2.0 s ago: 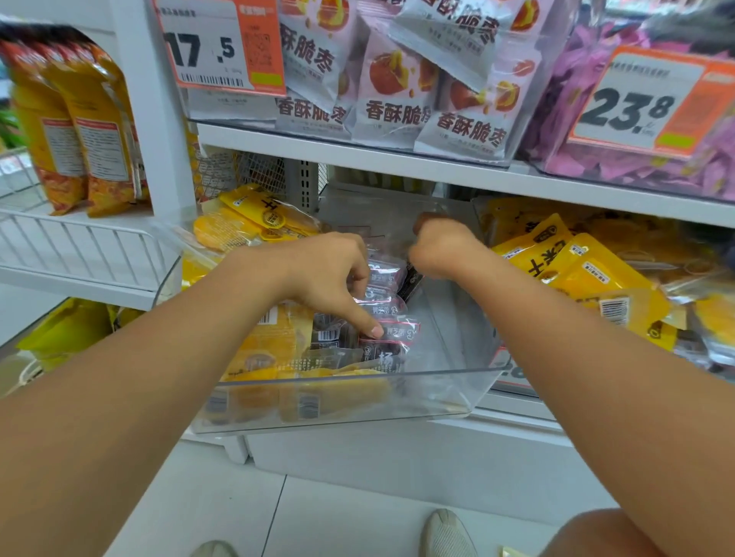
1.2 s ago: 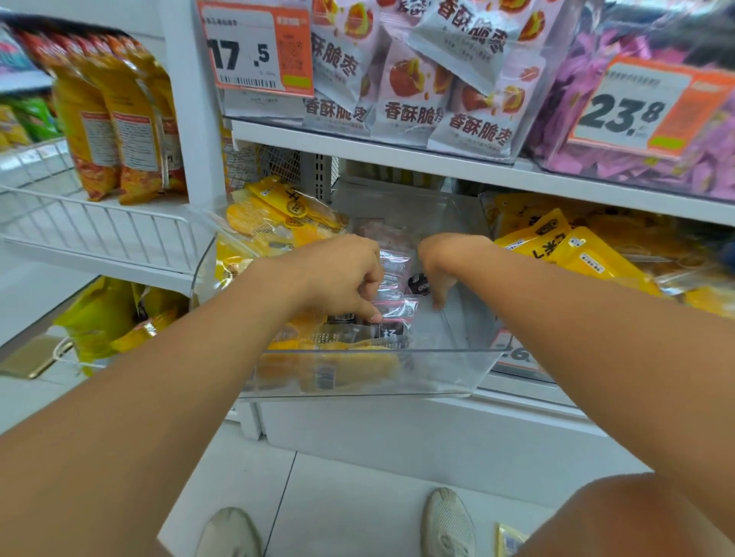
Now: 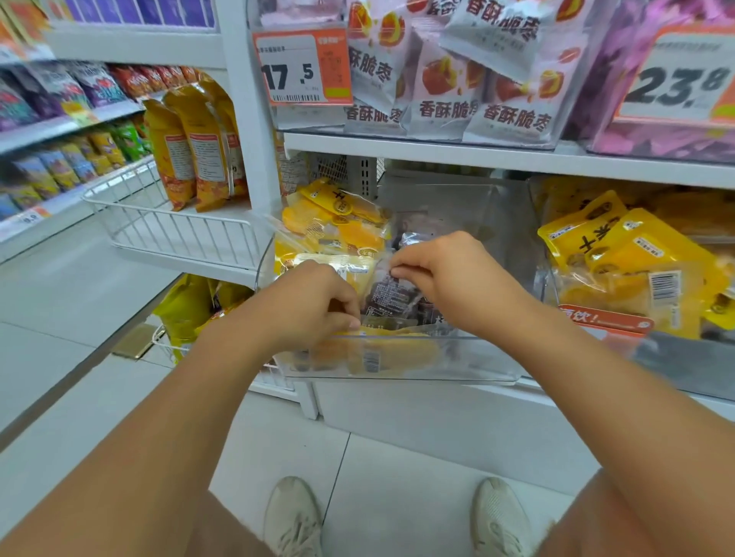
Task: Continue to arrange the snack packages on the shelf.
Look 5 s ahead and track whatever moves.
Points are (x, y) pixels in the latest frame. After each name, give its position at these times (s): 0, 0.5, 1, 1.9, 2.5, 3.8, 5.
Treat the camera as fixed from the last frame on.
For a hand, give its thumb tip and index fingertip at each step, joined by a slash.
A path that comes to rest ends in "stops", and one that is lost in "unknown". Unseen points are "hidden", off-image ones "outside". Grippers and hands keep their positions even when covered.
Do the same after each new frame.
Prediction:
clear packet of dark dried fruit: (394, 296) (382, 336) (380, 335) (379, 323) stops
clear dried mango pouch: (373, 348) (340, 264) (354, 255) (359, 239) (360, 222) (399, 217) (399, 217)
left hand: (359, 323)/(357, 327) (306, 208)/(310, 218) (317, 207)/(320, 216) (347, 251)/(335, 219) (337, 282)/(335, 235) (367, 204)/(361, 185) (389, 267)/(377, 234)
right hand: (395, 263)/(394, 272) (402, 280)/(388, 286) (388, 307)/(392, 291) (384, 225)/(422, 200) (348, 296)/(368, 230) (451, 239)/(469, 212) (443, 245)/(440, 220)

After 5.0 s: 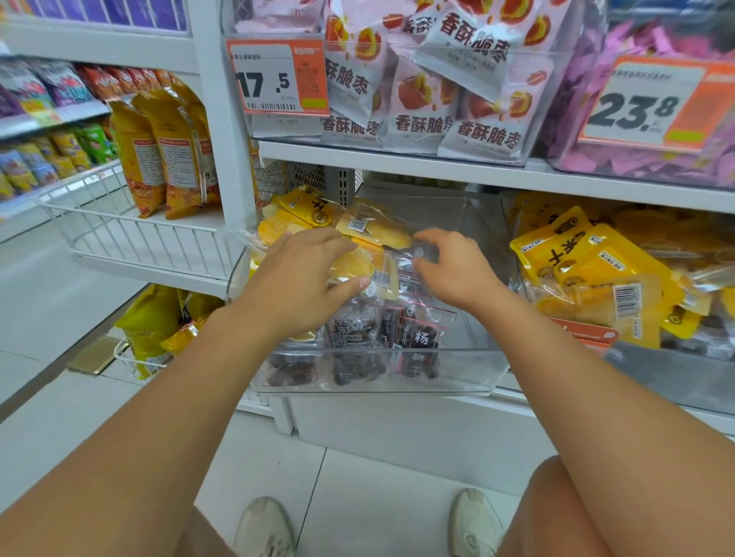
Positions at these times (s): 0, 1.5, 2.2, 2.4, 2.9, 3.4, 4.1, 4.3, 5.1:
pale yellow mango pouch with barcode: hidden outside outside outside (727, 277) (704, 275) (676, 242) (683, 258) (621, 293)
bunch of yellow mango pouches: (586, 273) (586, 273) (586, 273) (616, 269) (591, 266) (594, 256) (578, 242) (574, 242) (589, 254)
left hand: (365, 279)/(354, 245) (572, 554)/(550, 528) (691, 260)/(673, 252) (638, 294)/(597, 224) (640, 305)/(569, 233) (602, 297)/(600, 258) (598, 310)/(579, 256) (620, 294)/(581, 226) (567, 302)/(543, 296)
right hand: (419, 256)/(416, 232) outside outside (724, 283)/(729, 261) (699, 310)/(694, 300) (648, 305)/(646, 288) (625, 276)/(647, 289) (632, 295)/(653, 299) (604, 308)/(619, 287)

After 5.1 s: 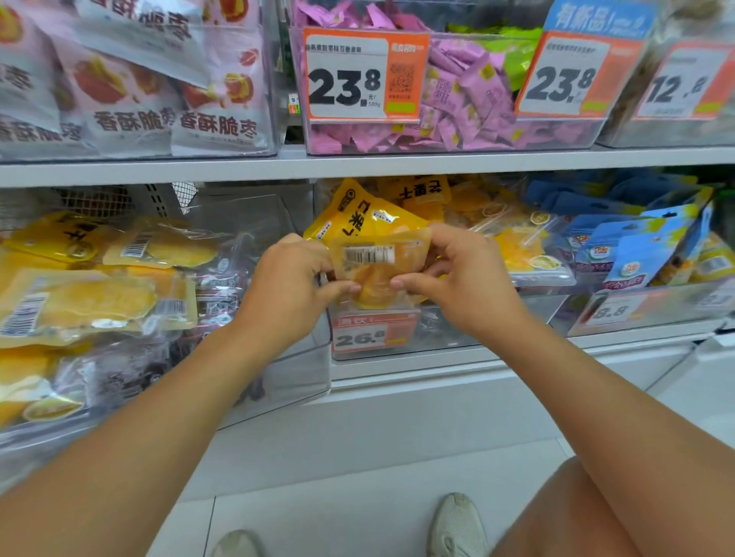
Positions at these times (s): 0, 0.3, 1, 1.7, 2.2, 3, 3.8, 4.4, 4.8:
pale yellow mango pouch with barcode: (377, 270) (354, 269) (379, 282) (390, 272) (390, 272) (390, 272) (390, 329) (228, 229) (21, 248)
clear plastic bin with 26.8 price tag: (440, 328) (440, 328) (440, 328) (444, 326) (447, 319) (491, 387) (462, 372) stops
bunch of yellow mango pouches: (365, 221) (365, 221) (365, 221) (365, 221) (365, 221) (365, 221) (395, 272) (247, 160) (98, 287)
left hand: (362, 284)/(343, 283) (346, 275)/(323, 277) (350, 289)/(338, 285) (421, 313)/(432, 292) (418, 297)/(433, 284) (511, 392)/(499, 380) (386, 345)/(352, 265) (190, 216)/(144, 165) outside
right hand: (392, 282)/(400, 258) (383, 267)/(406, 266) (429, 313)/(414, 305) (468, 310)/(465, 318) (471, 291)/(469, 294) (522, 380)/(515, 366) (411, 348)/(431, 263) (238, 206)/(225, 102) (128, 247)/(94, 221)

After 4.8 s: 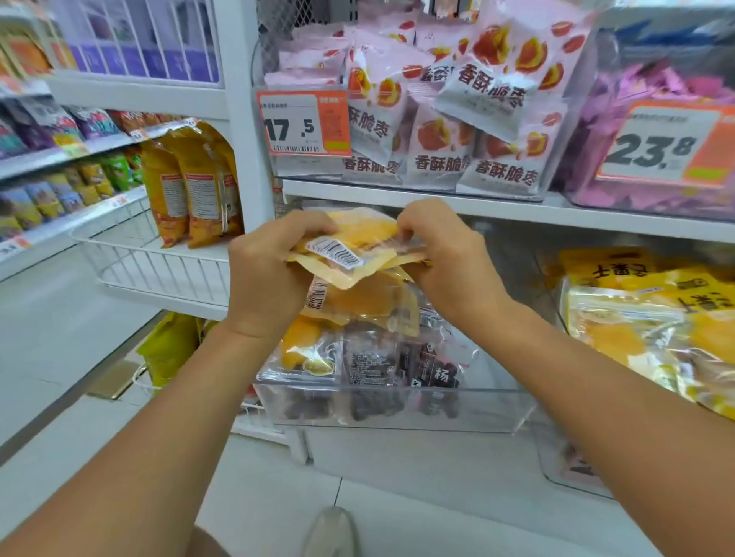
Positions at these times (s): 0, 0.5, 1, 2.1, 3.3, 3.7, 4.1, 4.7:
pale yellow mango pouch with barcode: (350, 247) (343, 294) (326, 309) (337, 312) hidden hidden hidden hidden
bunch of yellow mango pouches: (362, 281) (364, 292) (349, 279) (345, 306) (333, 304) stops
stack of yellow mango pouches with black lettering: (626, 333) (626, 333) (626, 333) (626, 333) (634, 363) (627, 368) (639, 358) (663, 323)
left hand: (332, 239)/(327, 222) (352, 356)/(334, 261) (350, 364)/(314, 253) (398, 341)/(367, 256) (658, 383)/(602, 286) (650, 382)/(598, 298) (653, 378)/(613, 293) (674, 369)/(617, 230)
right hand: (404, 258)/(403, 237) (391, 311)/(369, 275) (336, 327)/(359, 230) (382, 285)/(370, 296) (641, 332)/(686, 331) (665, 322)/(698, 281) (630, 345)/(668, 326) (648, 348)/(653, 285)

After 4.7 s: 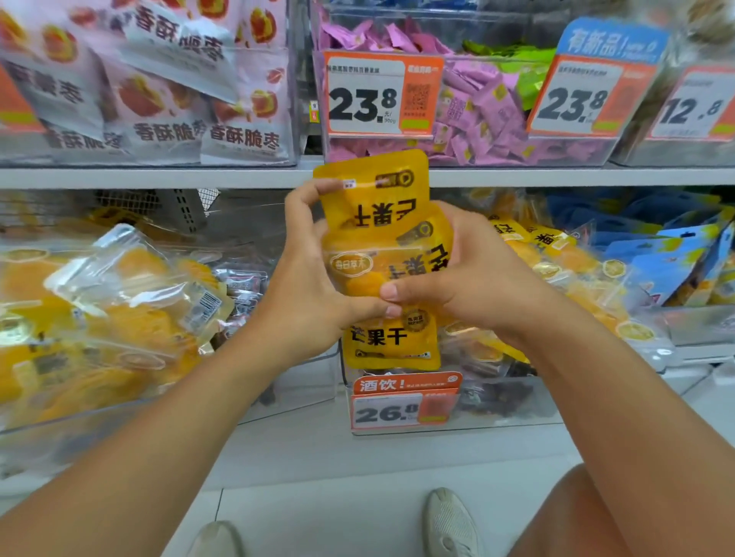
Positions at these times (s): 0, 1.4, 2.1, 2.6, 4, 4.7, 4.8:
stack of yellow mango pouches with black lettering: (385, 270) (127, 329) (137, 326) (138, 342) (149, 329) (155, 326) (156, 325)
left hand: (402, 310)/(342, 186) (33, 316)/(102, 243) (145, 274)/(138, 240) (193, 282)/(184, 242) (93, 239)/(85, 216) (139, 277)/(106, 246) (140, 275)/(106, 242)
right hand: (385, 295)/(386, 235) (155, 303)/(119, 229) (229, 230)/(225, 224) (245, 244)/(254, 241) (165, 257)/(186, 245) (186, 267)/(190, 255) (184, 266)/(189, 250)

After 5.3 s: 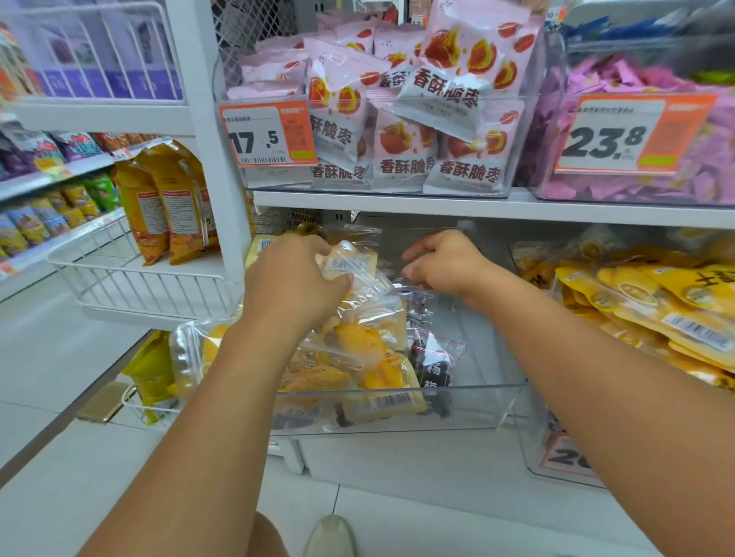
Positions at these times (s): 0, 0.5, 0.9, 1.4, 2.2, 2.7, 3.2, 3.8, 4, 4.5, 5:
stack of yellow mango pouches with black lettering: (350, 327) (301, 321) stops
clear packet of dark dried fruit: hidden (576, 387) (576, 387) (596, 379) (585, 307) (570, 282) (561, 272) (489, 266) (488, 262) (480, 284) (422, 256)
clear packet of dark dried fruit: hidden hidden hidden hidden (595, 399) (597, 395) (618, 271) (514, 271) (514, 266) (493, 296) (441, 268)
clear packet of dark dried fruit: hidden hidden hidden hidden hidden hidden (629, 397) (595, 394) (630, 355) (542, 295) (478, 259)
left hand: (355, 272)/(333, 247) (550, 303)/(534, 293) (581, 369)/(577, 335) (598, 390)/(591, 319) (614, 316)/(604, 285) (591, 296)/(580, 263) (656, 295)/(601, 255) (545, 277)/(495, 252) (533, 263)/(485, 222) (516, 273)/(520, 273) (451, 284)/(450, 242)
right hand: (408, 278)/(403, 266) (587, 318)/(581, 311) (604, 406)/(565, 354) (617, 357)/(666, 370) (620, 423)/(579, 391) (585, 393)/(576, 386) (645, 280)/(644, 278) (576, 366)/(579, 368) (610, 310)/(616, 316) (549, 209)/(556, 227) (477, 235)/(476, 193)

